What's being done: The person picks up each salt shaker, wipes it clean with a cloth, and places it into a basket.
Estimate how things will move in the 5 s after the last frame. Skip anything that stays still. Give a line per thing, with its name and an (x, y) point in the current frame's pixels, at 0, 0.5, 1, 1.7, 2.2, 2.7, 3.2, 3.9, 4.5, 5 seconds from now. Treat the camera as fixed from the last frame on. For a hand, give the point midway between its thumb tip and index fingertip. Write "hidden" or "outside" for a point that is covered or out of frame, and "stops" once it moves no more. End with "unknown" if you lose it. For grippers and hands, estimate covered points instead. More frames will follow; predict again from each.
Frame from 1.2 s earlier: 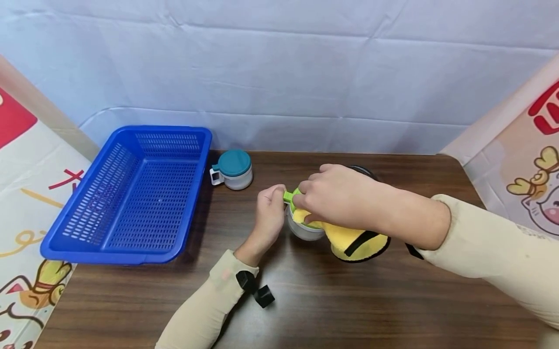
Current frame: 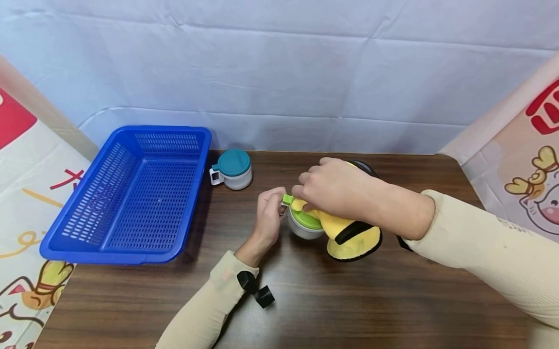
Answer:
yellow cloth with black trim: (347, 233) (349, 221) (370, 189) (375, 191) (380, 209) (383, 222) (380, 237) (367, 246) (354, 241) (348, 239)
right hand: (315, 204) (320, 191) (346, 164) (354, 169) (358, 189) (361, 204) (356, 217) (340, 217) (322, 214) (318, 215)

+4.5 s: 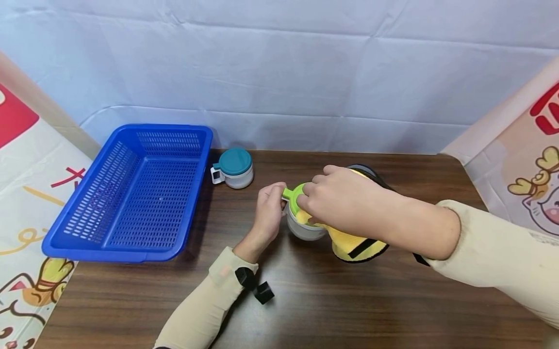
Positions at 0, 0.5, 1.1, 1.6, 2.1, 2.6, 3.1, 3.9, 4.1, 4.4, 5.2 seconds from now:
salt shaker with green lid: (304, 214) (305, 217) (308, 218) (309, 217) (313, 217) (311, 215) (303, 209) (290, 206) (290, 206) (288, 207) (276, 211)
yellow cloth with black trim: (355, 241) (349, 239) (345, 232) (346, 225) (355, 203) (360, 196) (372, 197) (391, 209) (390, 207) (386, 211) (380, 215)
left hand: (289, 195) (289, 197) (291, 200) (290, 201) (291, 202) (288, 200) (280, 195) (268, 193) (268, 193) (266, 193) (251, 200)
right hand: (323, 214) (319, 215) (318, 206) (319, 198) (331, 180) (346, 173) (366, 175) (388, 187) (389, 185) (395, 191) (382, 217)

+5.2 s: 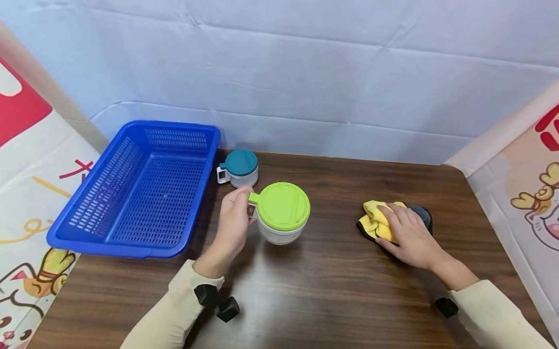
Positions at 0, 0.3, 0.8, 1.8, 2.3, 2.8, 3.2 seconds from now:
salt shaker with green lid: (281, 212) (270, 212) (231, 201) (175, 164) (172, 150) (170, 138) hidden
left hand: (257, 200) (243, 200) (201, 190) (141, 159) unknown

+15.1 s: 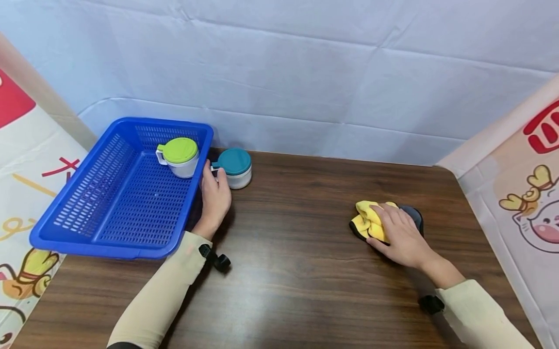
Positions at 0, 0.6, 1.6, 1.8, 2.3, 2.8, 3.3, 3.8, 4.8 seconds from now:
salt shaker with teal lid: (234, 168) (237, 168) (240, 168) (240, 168) (241, 173) (241, 172) (245, 172) (254, 169) (273, 170)
yellow cloth with black trim: (376, 221) (376, 221) (376, 221) (376, 221) (376, 221) (374, 217) (378, 223) (376, 221) (385, 209)
left hand: (221, 164) (222, 168) (228, 175) (228, 176) (226, 179) (223, 176) (228, 175) (235, 173) (252, 169)

